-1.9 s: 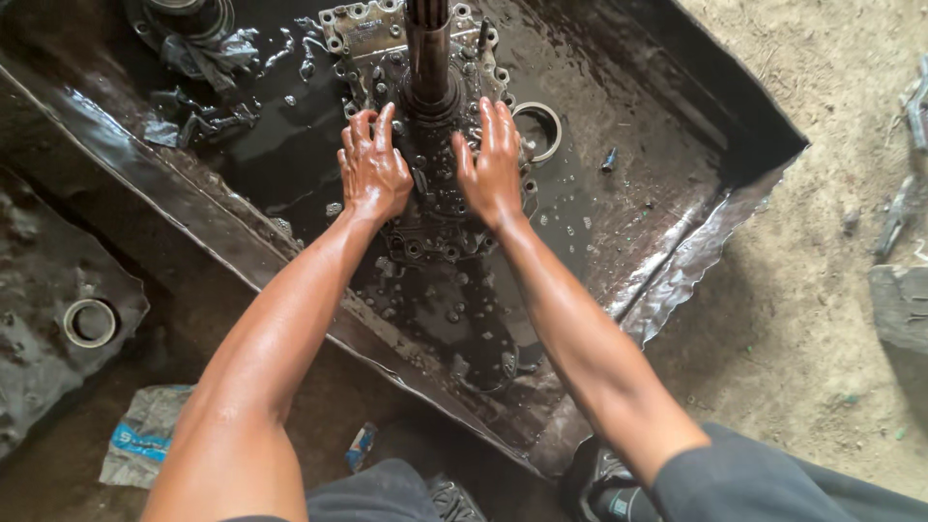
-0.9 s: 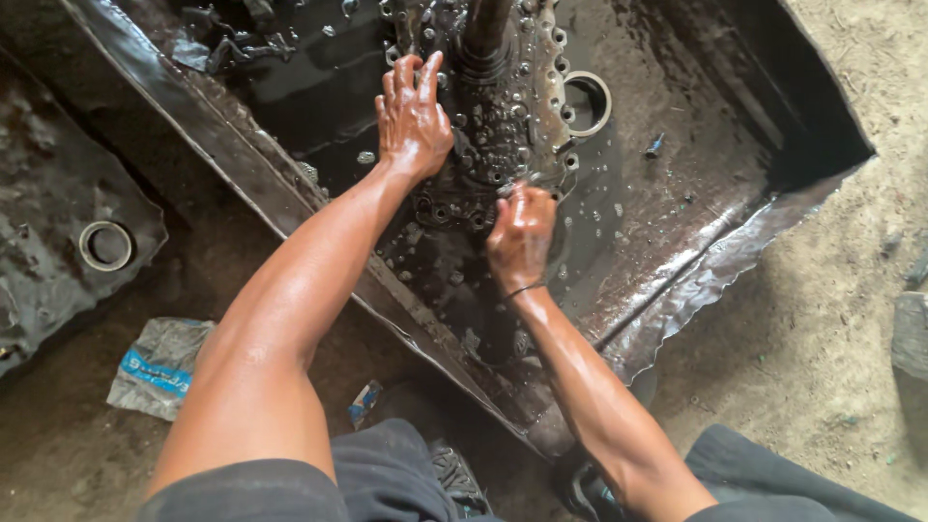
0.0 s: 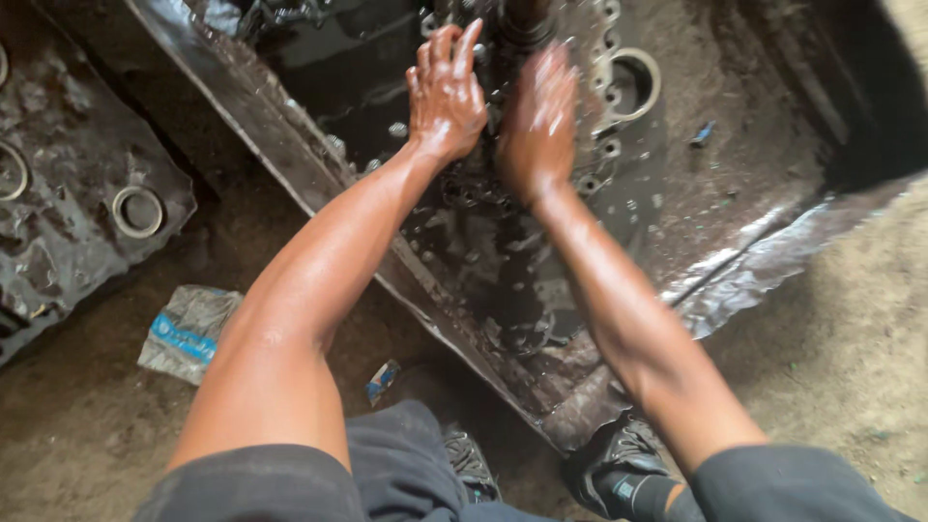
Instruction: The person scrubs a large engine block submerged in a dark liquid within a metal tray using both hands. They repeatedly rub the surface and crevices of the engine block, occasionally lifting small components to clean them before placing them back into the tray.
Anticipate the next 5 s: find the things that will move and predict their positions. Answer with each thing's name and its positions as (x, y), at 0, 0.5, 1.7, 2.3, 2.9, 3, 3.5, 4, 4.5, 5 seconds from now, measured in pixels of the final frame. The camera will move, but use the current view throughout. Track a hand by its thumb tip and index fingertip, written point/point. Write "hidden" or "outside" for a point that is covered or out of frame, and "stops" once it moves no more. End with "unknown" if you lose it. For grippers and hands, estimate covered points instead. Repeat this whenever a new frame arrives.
small dark scrubbing rag: hidden hidden hidden hidden hidden (473, 115) (465, 93) outside (478, 136) (475, 133)
left hand: (471, 81)/(473, 22) (465, 72)/(472, 14) (482, 52)/outside (335, 87)/(312, 35) (339, 91)/(321, 50) (339, 92)/(319, 47) (328, 90)/(314, 40) (316, 98)/(309, 44) (310, 102)/(305, 44) (331, 88)/(326, 28)
right hand: (515, 106)/(541, 52) (527, 77)/(548, 32) (590, 248)/(598, 222) (455, 61)/(433, 14) (526, 171)/(496, 148) (491, 136)/(472, 111) (477, 123)/(471, 116) (466, 35)/(441, 4) (492, 175)/(479, 154) (490, 106)/(465, 87)

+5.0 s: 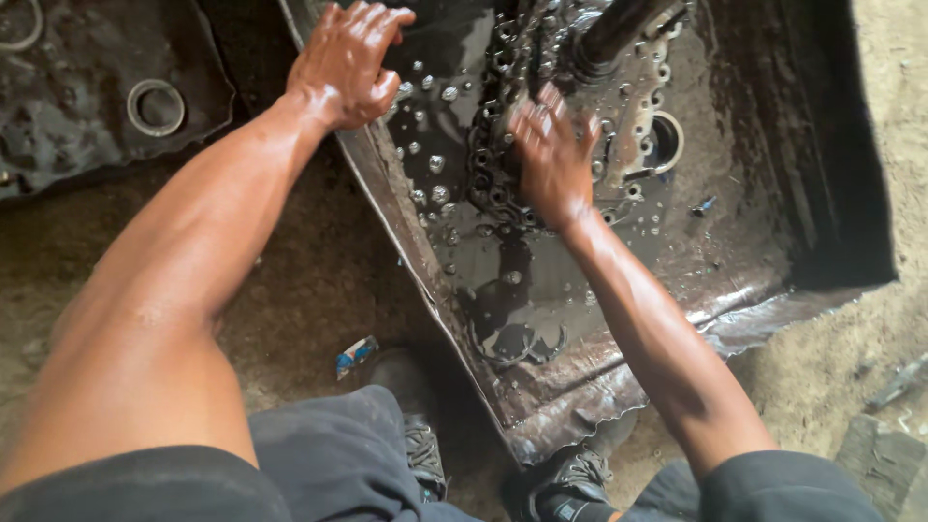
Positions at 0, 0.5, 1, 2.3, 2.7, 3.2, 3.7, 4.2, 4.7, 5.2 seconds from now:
small dark scrubbing rag: (513, 163) (512, 159) (511, 155) hidden (546, 191) (514, 157) (615, 236) (617, 196) (557, 209) (572, 202)
left hand: (389, 77)/(404, 21) (380, 78)/(396, 25) (370, 83)/(389, 23) (365, 76)/(380, 17) (375, 80)/(397, 21) (388, 82)/(410, 22) (393, 82)/(415, 28) (399, 73)/(420, 25) stops
right hand: (532, 143)/(515, 118) (515, 127)/(503, 109) (528, 182)/(521, 158) (496, 118)/(497, 109) (557, 227)/(544, 214) (516, 201)/(507, 170) (618, 230)/(623, 221) (616, 206)/(611, 201) (555, 222)/(556, 210) (568, 214)/(569, 211)

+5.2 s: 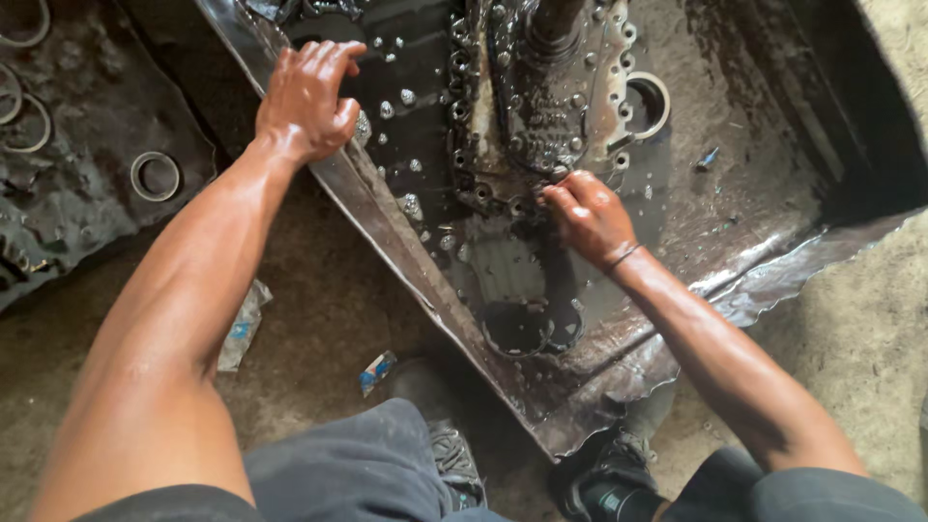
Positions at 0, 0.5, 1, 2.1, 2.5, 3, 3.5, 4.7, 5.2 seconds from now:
small dark scrubbing rag: (548, 188) (447, 176) (447, 199) (467, 201) (473, 202) (471, 193) hidden hidden hidden
right hand: (547, 201)/(547, 198) (452, 200)/(457, 190) (474, 219)/(455, 196) (480, 229)/(467, 207) (481, 235)/(472, 214) (470, 234)/(460, 214) (512, 261)/(512, 248) (445, 205)/(437, 176) (445, 216)/(432, 184)

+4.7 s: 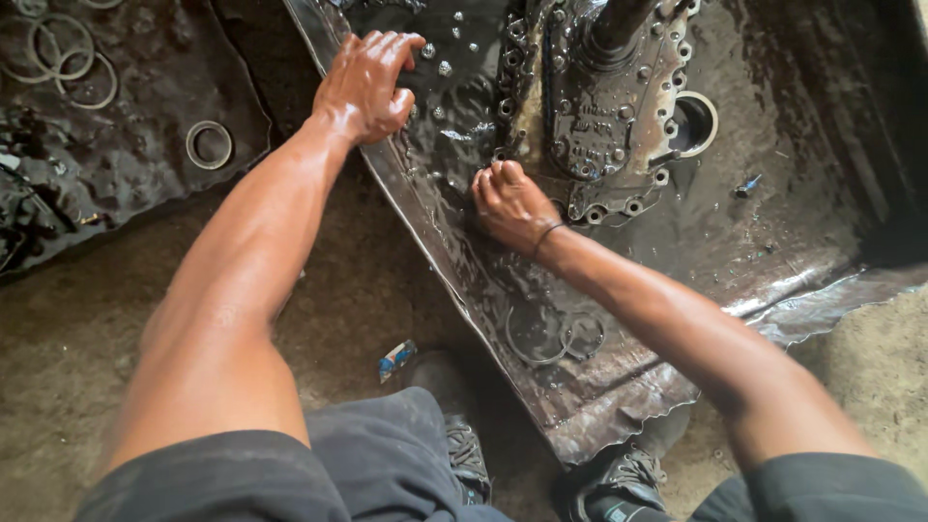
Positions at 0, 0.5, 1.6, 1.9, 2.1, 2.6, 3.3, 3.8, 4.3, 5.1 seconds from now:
small dark scrubbing rag: hidden hidden hidden hidden hidden (479, 189) hidden hidden (498, 198) (494, 195)
left hand: (402, 93)/(417, 46) (405, 95)/(420, 51) (403, 98)/(416, 48) (405, 96)/(417, 49) (404, 95)/(419, 52) (404, 98)/(417, 51) (406, 98)/(421, 49) (425, 117)/(440, 59) (429, 117)/(442, 67) (425, 118)/(436, 69)
right hand: (494, 205)/(489, 176) (494, 214)/(484, 183) (485, 188)/(491, 183) (495, 204)/(488, 187) (501, 213)/(499, 198) (494, 205)/(493, 184) (496, 209)/(497, 197) (490, 214)/(474, 186) (505, 215)/(511, 194) (510, 227)/(504, 202)

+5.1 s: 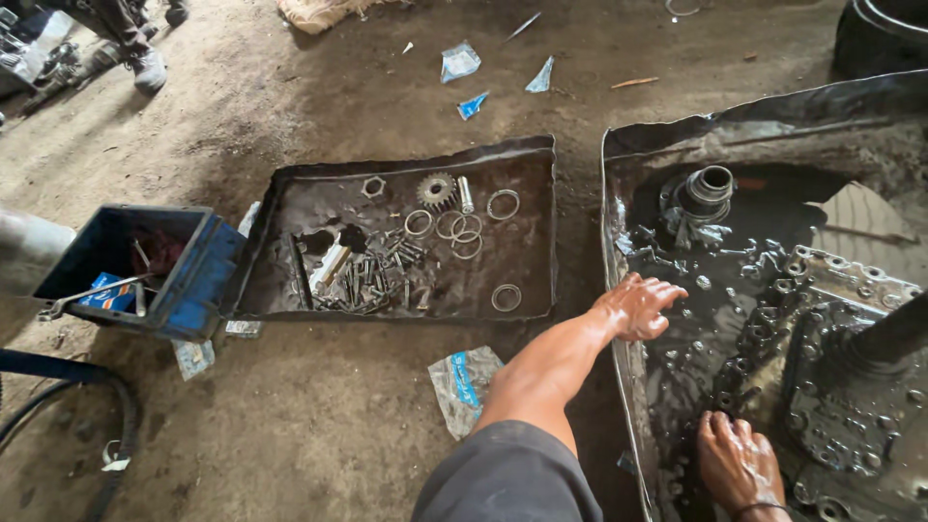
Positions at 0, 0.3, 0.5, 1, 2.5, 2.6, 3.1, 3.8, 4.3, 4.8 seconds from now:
small dark scrubbing rag: (700, 409) (699, 408) (710, 417) (746, 444) hidden hidden hidden hidden hidden hidden
left hand: (660, 321)/(681, 293) (664, 321)/(685, 295) (665, 323)/(686, 297) (677, 336)/(698, 311) (659, 319)/(683, 296) (658, 318)/(682, 296) (659, 322)/(681, 299) (652, 319)/(676, 296) (654, 322)/(678, 296) (658, 329)/(679, 293)
right hand: (710, 445)/(709, 419) (700, 430)/(712, 420) (731, 459)/(719, 419) (741, 464)/(751, 446) (708, 426)/(716, 413) (715, 439)/(721, 432) (711, 425)/(719, 429) (698, 388)/(711, 392) (708, 388)/(719, 388) (699, 389)/(703, 377)

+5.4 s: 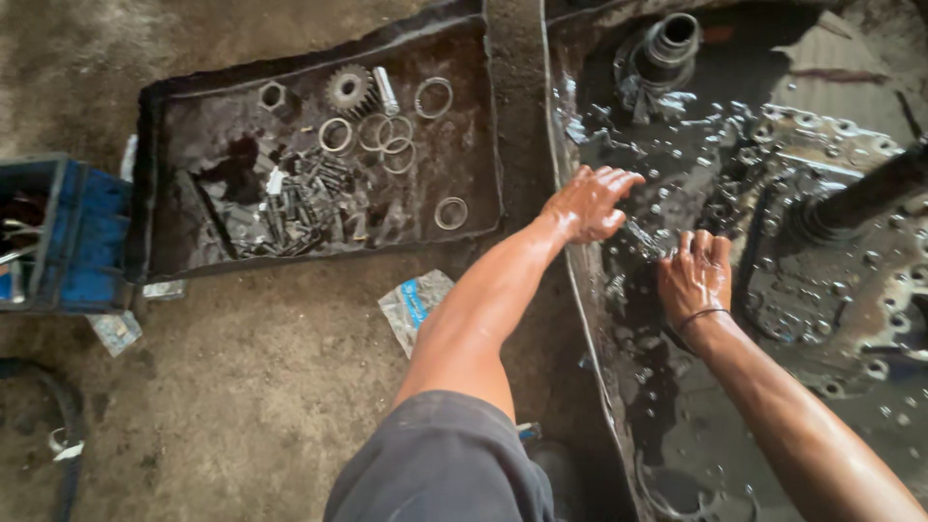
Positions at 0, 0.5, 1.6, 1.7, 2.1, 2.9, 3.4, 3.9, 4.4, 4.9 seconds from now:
left hand: (615, 217)/(637, 180) (610, 215)/(631, 179) (609, 209)/(630, 176) (608, 208)/(630, 173) (604, 209)/(627, 174) (607, 208)/(629, 174) (608, 208)/(634, 172) (610, 209)/(635, 170) (631, 226)/(663, 190) (629, 227)/(659, 195)
right hand: (669, 274)/(677, 272) (662, 266)/(672, 264) (655, 257)/(660, 243) (654, 261)/(656, 249) (655, 272)/(662, 251) (657, 254)/(667, 228) (655, 260)/(660, 247) (648, 256)/(658, 245) (823, 449)/(860, 433) (824, 451)/(854, 431)

